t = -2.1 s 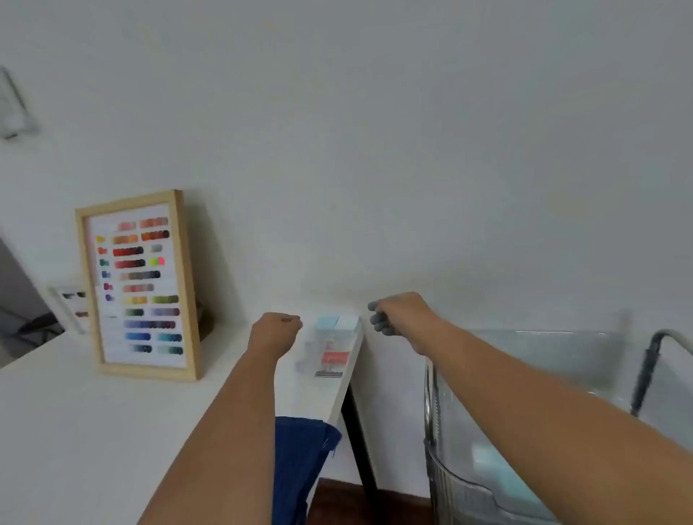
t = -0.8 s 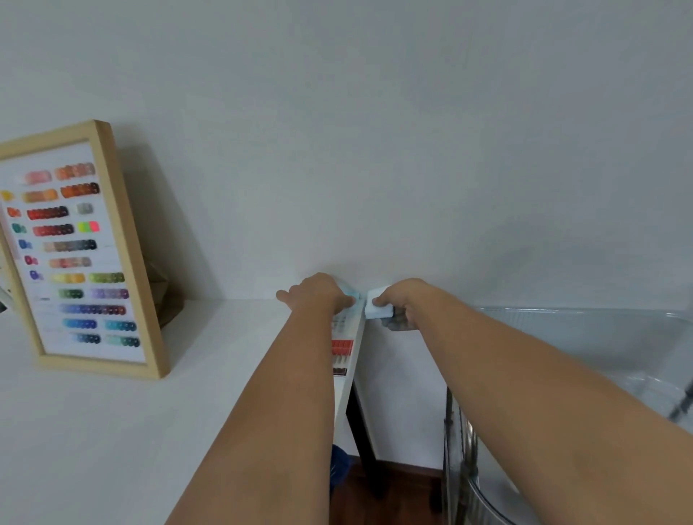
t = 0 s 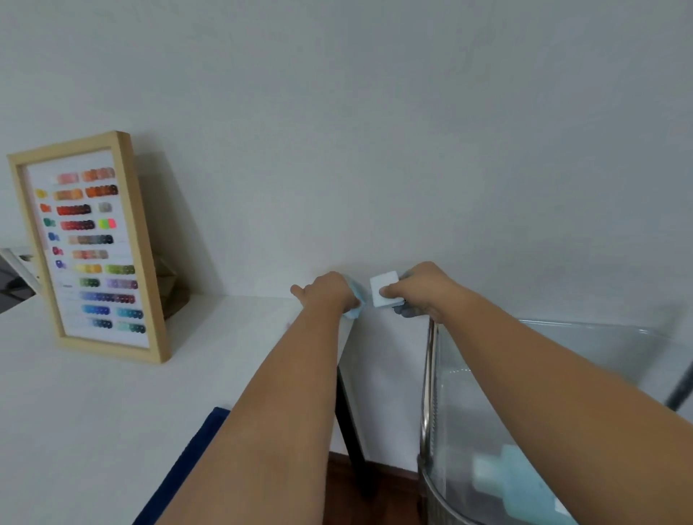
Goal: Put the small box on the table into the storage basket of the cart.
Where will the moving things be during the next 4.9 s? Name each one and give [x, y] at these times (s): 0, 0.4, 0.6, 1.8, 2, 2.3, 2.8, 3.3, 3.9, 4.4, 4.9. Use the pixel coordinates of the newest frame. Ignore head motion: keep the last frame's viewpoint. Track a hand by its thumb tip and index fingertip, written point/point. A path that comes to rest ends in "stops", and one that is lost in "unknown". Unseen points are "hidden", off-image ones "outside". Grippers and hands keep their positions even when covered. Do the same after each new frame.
small light blue box: [354, 301] [389, 274] [425, 278] [587, 390] [594, 392] [598, 399] [602, 400] [593, 401] stops
small white box: [387, 289] [433, 266] [464, 272] [632, 397] [625, 401] [622, 402] [621, 404] [629, 397] stops
left hand: [351, 309]/[343, 301] [394, 269]/[395, 273] [426, 274]/[429, 270] [569, 386]/[570, 388] [578, 393]/[570, 388] [577, 396]/[575, 393] [577, 398]/[569, 387] [544, 353]/[543, 346] [297, 305]/[298, 291] [280, 325]/[270, 328] [313, 313]/[295, 322]
right hand: [383, 294]/[390, 292] [431, 268]/[432, 265] [463, 274]/[461, 270] [655, 385]/[664, 396] [649, 390]/[649, 389] [650, 390]/[646, 383] [656, 393]/[643, 387] [629, 359]/[618, 354] [424, 304]/[419, 312] [332, 321]/[347, 326] [330, 319]/[338, 318]

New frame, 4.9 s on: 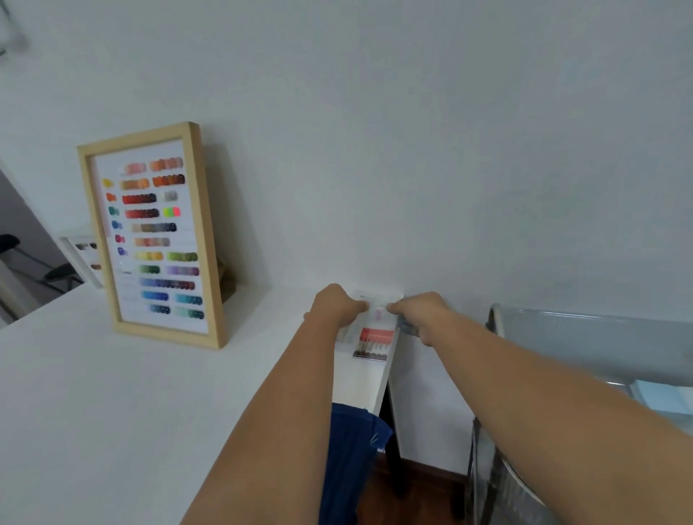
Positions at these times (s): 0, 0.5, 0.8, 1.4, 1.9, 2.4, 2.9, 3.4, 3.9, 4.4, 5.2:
small clear plastic box: [363, 304] [383, 270] [453, 245] [585, 359] [572, 389] [584, 391] [600, 390] [604, 392] [594, 388] stops
clear box with pinkish contents: [386, 313] [410, 277] [503, 252] [643, 385] [631, 412] [641, 399] [646, 395] [647, 398] [639, 402] stops
clear box with purple item: [344, 340] [344, 340] [344, 340] [344, 340] [344, 340] [344, 340] [344, 340] [344, 340] [344, 340] [344, 340] [383, 307]
red-labelled drill bit case: [374, 343] [374, 343] [374, 343] [374, 343] [374, 343] [374, 343] [374, 343] [374, 343] [374, 343] [374, 343] [441, 322]
left hand: [367, 304]/[349, 313] [379, 262]/[367, 266] [459, 245]/[439, 230] [597, 367]/[580, 341] [572, 393]/[555, 372] [571, 418]/[577, 367] [596, 408]/[589, 365] [604, 412]/[600, 377] [548, 298]/[541, 268] [337, 358]/[347, 309] [398, 337]/[388, 293]
right hand: [386, 310]/[392, 309] [405, 278]/[420, 263] [492, 261]/[498, 231] [640, 389]/[630, 369] [623, 406]/[608, 379] [632, 419]/[605, 371] [631, 410]/[618, 374] [632, 413]/[629, 386] [587, 298]/[572, 293] [390, 341]/[386, 322] [440, 352]/[427, 310]

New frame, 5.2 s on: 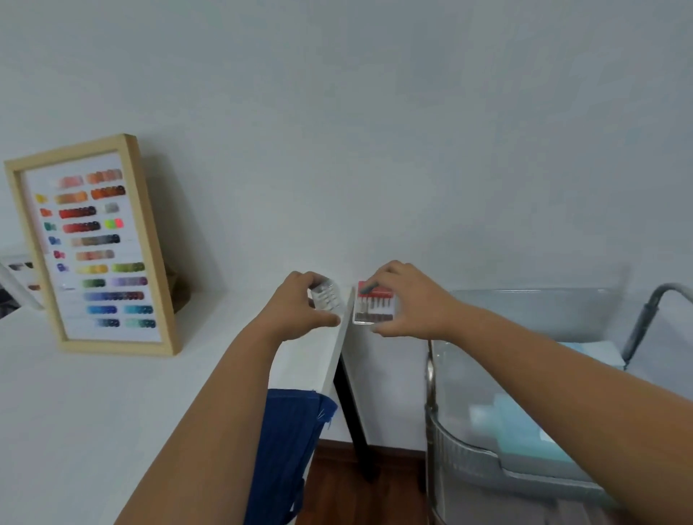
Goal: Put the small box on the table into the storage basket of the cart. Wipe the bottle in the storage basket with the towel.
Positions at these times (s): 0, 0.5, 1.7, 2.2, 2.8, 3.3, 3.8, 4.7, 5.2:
clear box with purple item: [325, 296] [478, 300] [492, 351] [461, 349] stops
red-labelled drill bit case: [375, 303] [542, 304] [566, 333] [532, 342] [530, 353] [526, 346] [524, 343] [535, 341] [535, 341]
dark blue towel: [287, 449] [287, 449] [287, 449] [287, 449] [287, 449] [287, 449] [287, 449] [287, 449] [259, 481]
left hand: [340, 320]/[329, 283] [494, 326]/[477, 275] [502, 368]/[496, 339] [470, 307]/[460, 287] [473, 315]/[462, 295] [473, 313]/[461, 293] [467, 309]/[461, 294] [237, 417]/[209, 417] [217, 417]/[212, 423]
right hand: [373, 329]/[361, 293] [530, 323]/[529, 299] [560, 332]/[570, 328] [517, 344]/[539, 332] [527, 363]/[518, 336] [538, 356]/[527, 348] [540, 346]/[526, 337] [360, 404]/[345, 385] [283, 437]/[300, 415]

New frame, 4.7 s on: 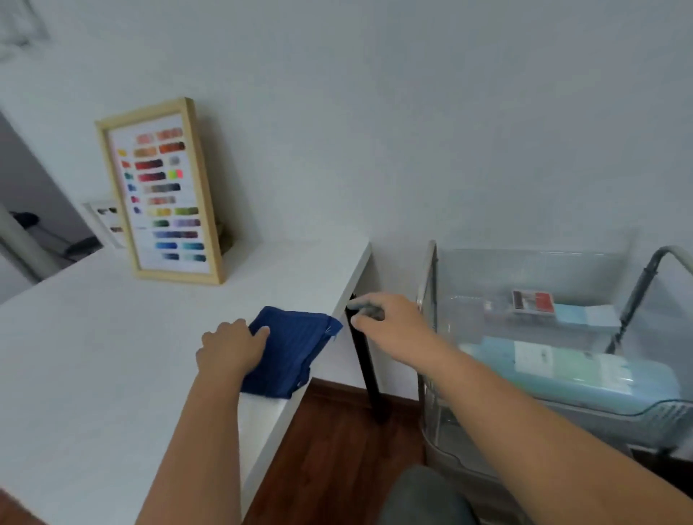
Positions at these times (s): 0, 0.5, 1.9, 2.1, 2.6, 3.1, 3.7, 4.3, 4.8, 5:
dark blue towel: [287, 349] [284, 343] [587, 341] [646, 339] [651, 340] [535, 298] [552, 306] [564, 311] [563, 336] [562, 329]
bottle of blue-green liquid: [572, 373] [572, 373] [572, 373] [572, 373] [556, 352] [685, 381] [602, 286] [608, 306] [595, 303] [600, 304]
left hand: [262, 326]/[242, 327] [248, 324]/[244, 330] [504, 274]/[505, 275] [470, 348]/[474, 318] [468, 349]/[470, 321] [536, 268]/[530, 239] [585, 271]/[559, 249] [589, 267]/[585, 235] [581, 250]/[579, 232] [581, 262]/[590, 246]
right hand: [354, 317]/[344, 304] [295, 341]/[310, 329] outside/[624, 293] outside/[688, 289] outside [545, 302]/[560, 255] [601, 274]/[571, 268] [611, 267]/[584, 254] [612, 288]/[606, 267] [600, 267]/[590, 258]

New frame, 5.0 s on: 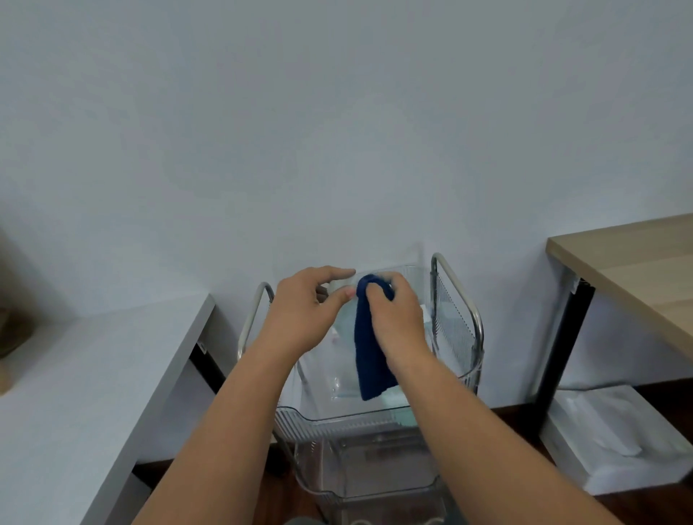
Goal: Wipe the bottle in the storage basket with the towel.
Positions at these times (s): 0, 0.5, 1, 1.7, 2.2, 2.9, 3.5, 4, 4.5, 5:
dark blue towel: [371, 339] [384, 338] [392, 331] [416, 335] [406, 340] [413, 328] [407, 356] [386, 390] [386, 390] [395, 367]
bottle of blue-green liquid: [351, 325] [364, 310] [370, 341] [400, 351] [399, 346] [342, 361] [287, 393] [261, 398] [266, 404] [275, 396]
left hand: [352, 286]/[356, 270] [362, 282]/[358, 271] [348, 296]/[348, 284] [366, 297]/[368, 287] [362, 296]/[354, 291] [333, 294]/[338, 274] [327, 297]/[344, 272] [334, 298]/[329, 270] [333, 296]/[329, 264] [332, 285]/[329, 264]
right hand: [369, 286]/[362, 279] [390, 297]/[395, 287] [361, 281]/[362, 274] [373, 284]/[371, 280] [369, 284]/[375, 280] [399, 274]/[397, 268] [374, 279]/[372, 265] [317, 346]/[335, 297] [325, 344]/[341, 300] [388, 282]/[389, 258]

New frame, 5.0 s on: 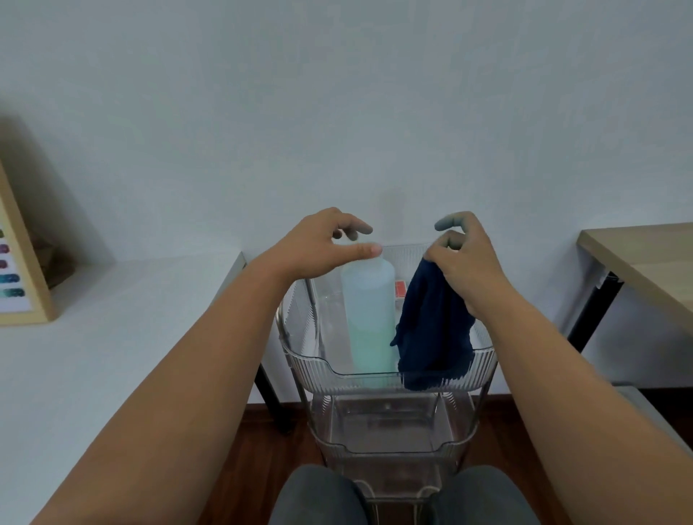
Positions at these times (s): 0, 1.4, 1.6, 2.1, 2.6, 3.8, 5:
dark blue towel: [433, 330] [403, 335] [403, 332] [403, 330] [386, 329] stops
bottle of blue-green liquid: [370, 314] [360, 320] [360, 316] [361, 310] [349, 316] [352, 305] [355, 293]
left hand: [378, 249]/[374, 231] [381, 244]/[361, 235] [380, 246]/[363, 236] [383, 243]/[361, 237] [378, 234]/[358, 237] [364, 277]/[358, 233] [357, 271]/[353, 234]
right hand: [430, 253]/[435, 229] [385, 269]/[377, 260] [379, 270]/[374, 260] [378, 271]/[376, 260] [358, 271]/[374, 263] [377, 273]/[374, 256] [378, 270]/[373, 258]

